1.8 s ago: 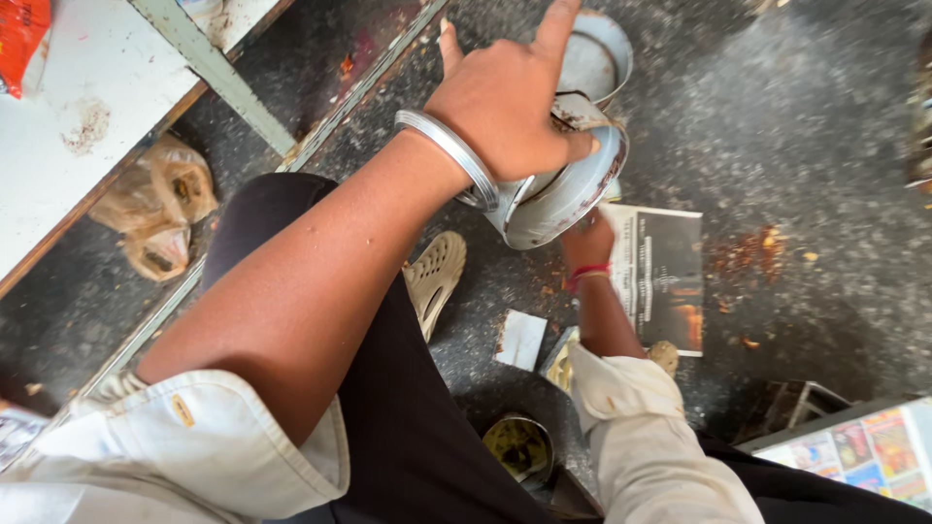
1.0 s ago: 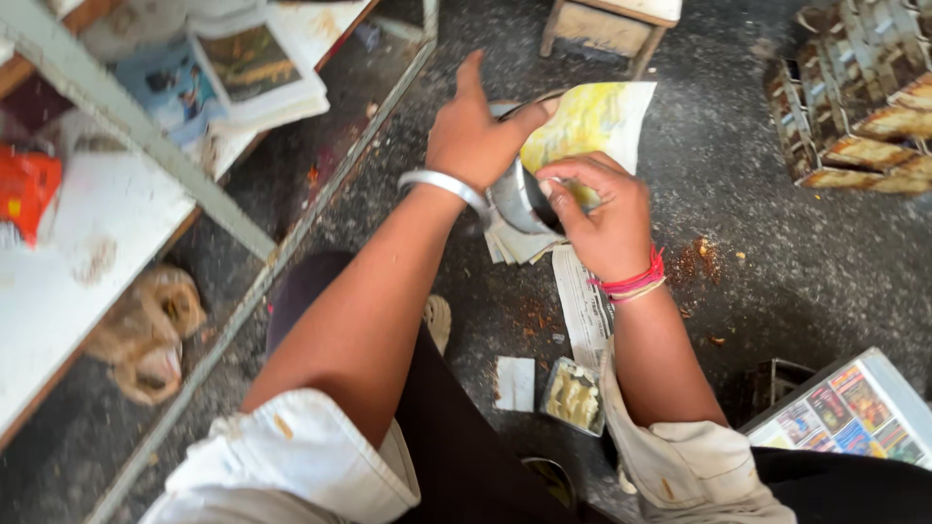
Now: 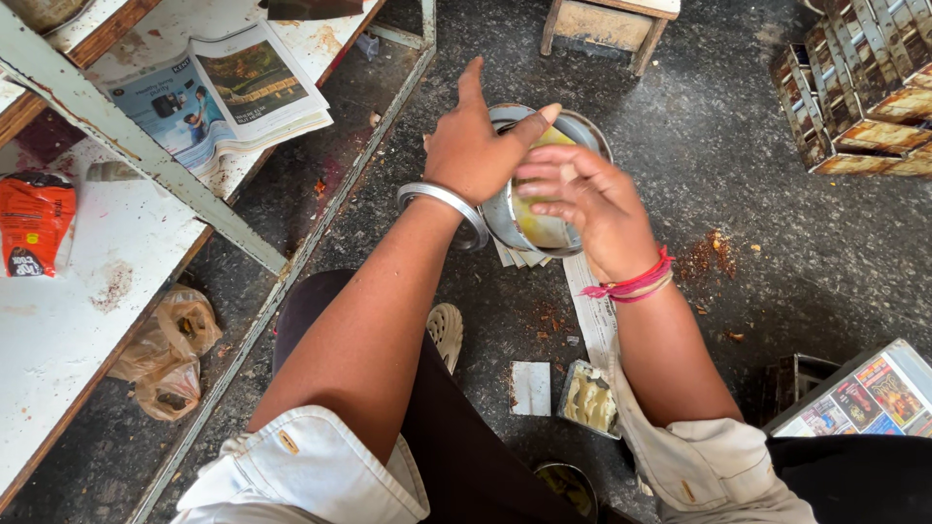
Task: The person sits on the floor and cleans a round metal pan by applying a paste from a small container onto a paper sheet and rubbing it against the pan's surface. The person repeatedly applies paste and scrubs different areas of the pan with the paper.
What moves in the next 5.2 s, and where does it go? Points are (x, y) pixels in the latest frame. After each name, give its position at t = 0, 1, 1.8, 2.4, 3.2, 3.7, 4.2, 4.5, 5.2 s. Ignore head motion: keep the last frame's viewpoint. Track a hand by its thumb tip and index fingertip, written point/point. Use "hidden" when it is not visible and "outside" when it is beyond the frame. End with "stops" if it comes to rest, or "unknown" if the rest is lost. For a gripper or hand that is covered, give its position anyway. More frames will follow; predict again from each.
small round metal pan: (548, 183) (557, 198) (550, 199) (556, 203) (565, 195) (568, 200) (548, 203) (586, 187) outside
yellow greased paper sheet: (545, 189) (544, 203) (538, 199) (540, 201) (547, 191) (551, 190) (542, 206) (576, 185) outside
left hand: (554, 118)/(466, 59) (571, 140)/(499, 72) (567, 140)/(501, 78) (576, 144)/(518, 72) (574, 134)/(522, 62) (577, 130)/(523, 64) (566, 151)/(497, 64) (577, 119)/(518, 50) (727, 137)/(700, 90)
right hand: (557, 182)/(533, 159) (531, 224)/(542, 155) (547, 242)/(547, 210) (544, 247)/(541, 220) (535, 232)/(548, 153) (547, 221)/(563, 152) (580, 210)/(579, 191) (640, 202)/(631, 190) outside

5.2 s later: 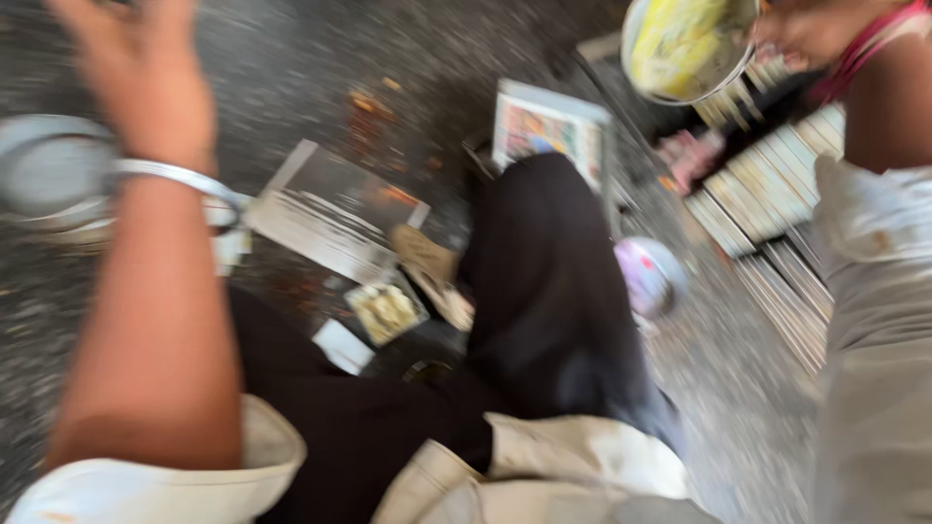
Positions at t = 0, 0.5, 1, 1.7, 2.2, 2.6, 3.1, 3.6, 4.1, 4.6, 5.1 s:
small round metal pan: (690, 41) (653, 281) (628, 270) hidden hidden hidden hidden hidden hidden hidden hidden
yellow greased paper sheet: (679, 41) (650, 278) (622, 268) hidden hidden hidden hidden hidden hidden hidden hidden
large rusty round metal pan: (52, 172) (52, 172) (52, 172) (52, 172) (35, 180) (122, 226) outside (31, 292) (43, 274) (65, 297) (32, 235)
flat metal scraper: (342, 346) (342, 346) (342, 346) (342, 346) (342, 346) (342, 346) (342, 346) (342, 346) (329, 340) (243, 255) (191, 211)
left hand: (172, 10)/outside (207, 74)/(155, 45) (215, 95)/(57, 22) outside (110, 247)/(50, 194) (56, 202)/outside outside (83, 225)/(28, 235) (111, 247)/(88, 223) (80, 247)/outside (37, 168)/outside
right hand: (761, 40)/(755, 58) (683, 272)/(680, 295) (638, 180)/(644, 199) (203, 220)/(189, 196) (159, 234)/(158, 206) (218, 221)/(224, 229) (167, 216)/(152, 159) (363, 330)/(354, 303) (374, 348)/(367, 316) (276, 231)/(278, 220) (223, 175)/(219, 169)

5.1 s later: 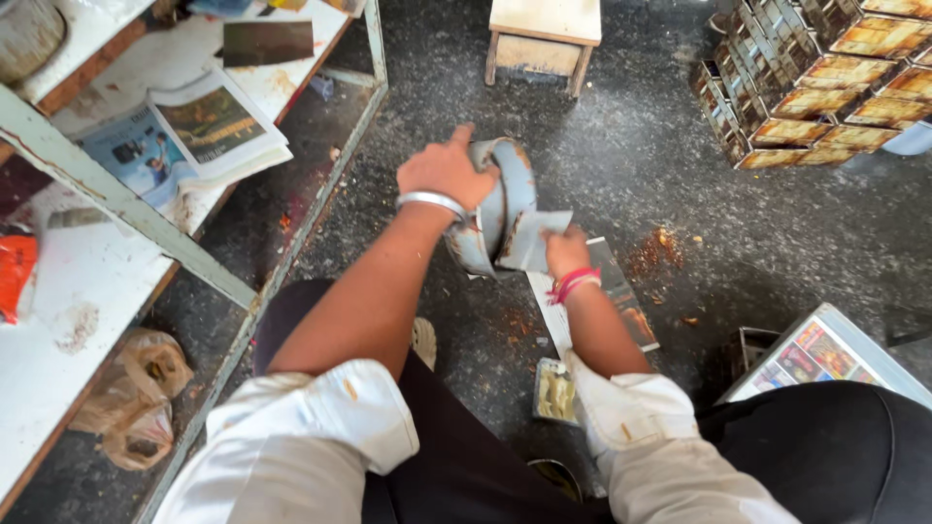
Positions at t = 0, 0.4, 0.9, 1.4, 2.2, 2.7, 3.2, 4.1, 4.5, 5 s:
large rusty round metal pan: (492, 208) (544, 195) (551, 160) (563, 175) (557, 185) (559, 189) (556, 191) (544, 191) (530, 208) (525, 213)
flat metal scraper: (533, 240) (557, 216) (568, 221) (577, 216) (570, 225) (572, 225) (575, 219) (569, 223) (567, 221) (562, 219)
left hand: (495, 171)/(468, 122) (527, 190)/(517, 136) (535, 171)/(529, 98) (559, 194)/(553, 117) (556, 197)/(546, 135) (561, 198)/(550, 139) (560, 199)/(548, 141) (558, 196)/(542, 141) (550, 201)/(527, 179) (541, 198)/(516, 183)
right hand: (545, 226)/(544, 221) (569, 203)/(571, 195) (584, 211)/(585, 202) (594, 204)/(602, 195) (586, 209)/(603, 201) (587, 211)/(604, 201) (590, 207)/(609, 197) (582, 211)/(597, 203) (584, 205)/(592, 195) (577, 203)/(580, 199)

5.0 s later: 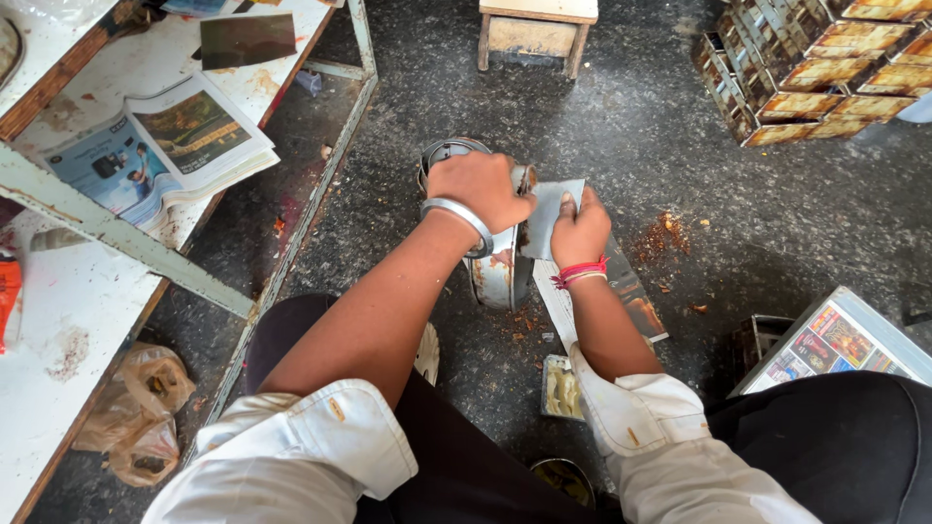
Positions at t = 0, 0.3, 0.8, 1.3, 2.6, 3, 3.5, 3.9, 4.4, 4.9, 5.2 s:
large rusty round metal pan: (504, 239) (496, 221) (485, 243) (486, 252) (476, 237) (476, 247) stops
flat metal scraper: (552, 218) (547, 230) (554, 215) (529, 225) (528, 229) (525, 227) (531, 219) (526, 213) (527, 221) stops
left hand: (528, 200)/(501, 183) (521, 188)/(498, 170) (507, 188)/(480, 184) (505, 195)/(474, 185) (489, 176)/(451, 177) (491, 184)/(459, 181) (488, 182)/(450, 179) (494, 182)/(457, 179) stops
right hand: (567, 200)/(570, 195) (564, 205)/(568, 203) (571, 192)/(573, 185) (542, 201)/(542, 199) (541, 202)/(545, 202) (539, 200)/(544, 204) (545, 194)/(547, 193) (538, 192)/(542, 192) (541, 196)/(542, 192) (544, 193)/(546, 191) (539, 199)/(542, 199)

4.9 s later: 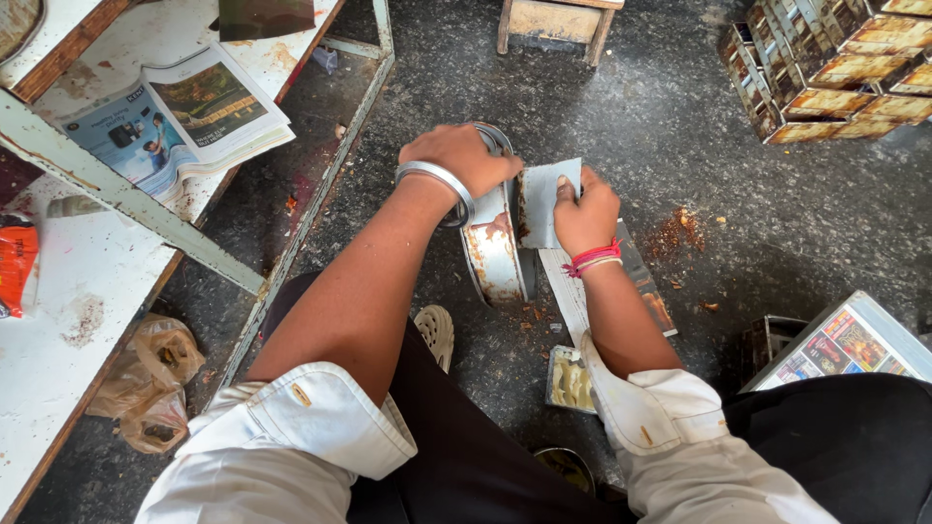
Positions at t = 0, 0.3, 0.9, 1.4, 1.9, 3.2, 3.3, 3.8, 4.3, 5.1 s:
large rusty round metal pan: (497, 233) (495, 232) (502, 233) (503, 235) (511, 232) (512, 236) (509, 237) (504, 238) (499, 237) (518, 239)
flat metal scraper: (549, 204) (545, 208) (547, 210) (547, 209) (550, 202) (546, 200) (545, 201) (540, 198) (541, 183) (539, 163)
left hand: (518, 164)/(478, 164) (515, 162)/(473, 162) (520, 167)/(486, 160) (524, 169)/(488, 162) (528, 170)/(495, 160) (525, 175)/(492, 169) (524, 174)/(495, 164) (516, 179)/(487, 171) (485, 162)/(481, 177) (494, 163)/(487, 177)
right hand: (564, 180)/(566, 179) (559, 187)/(562, 187) (560, 187)/(561, 185) (560, 187)/(564, 190) (564, 185)/(568, 184) (560, 184)/(564, 188) (558, 185)/(564, 188) (556, 181)/(562, 182) (559, 162)/(568, 160) (553, 160)/(564, 153)

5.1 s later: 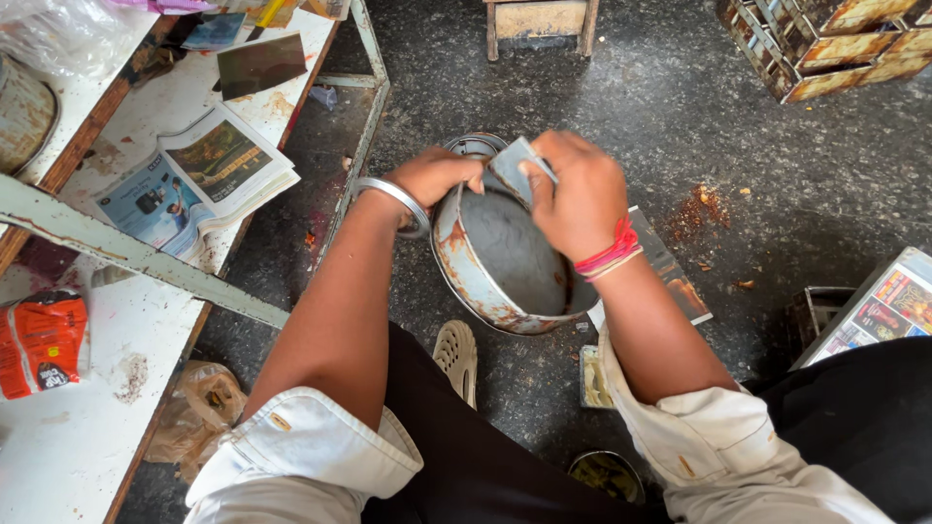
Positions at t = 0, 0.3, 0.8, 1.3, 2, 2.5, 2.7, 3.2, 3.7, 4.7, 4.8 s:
large rusty round metal pan: (514, 249) (520, 240) (518, 247) (515, 273) (520, 264) (508, 261) (511, 268) (513, 268) (517, 252) stops
flat metal scraper: (521, 173) (549, 181) (538, 180) (527, 171) (535, 183) (550, 186) (525, 186) (519, 184) (533, 178) (526, 171) (525, 174)
left hand: (479, 179)/(476, 193) (477, 178)/(472, 193) (479, 185)/(474, 201) (489, 204)/(482, 218) (486, 186)/(482, 200) (470, 188)/(466, 205) (475, 190)/(475, 205) (471, 180)/(473, 198) (477, 176)/(473, 193) stops
right hand: (534, 168)/(544, 160) (551, 161)/(560, 153) (543, 167)/(551, 155) (547, 149)/(554, 142) (545, 159)/(552, 150) (550, 157)/(560, 143) (534, 157)/(542, 147) (532, 155)/(533, 145) (540, 154)/(550, 147) (537, 150)/(544, 147) (535, 152)/(541, 148)

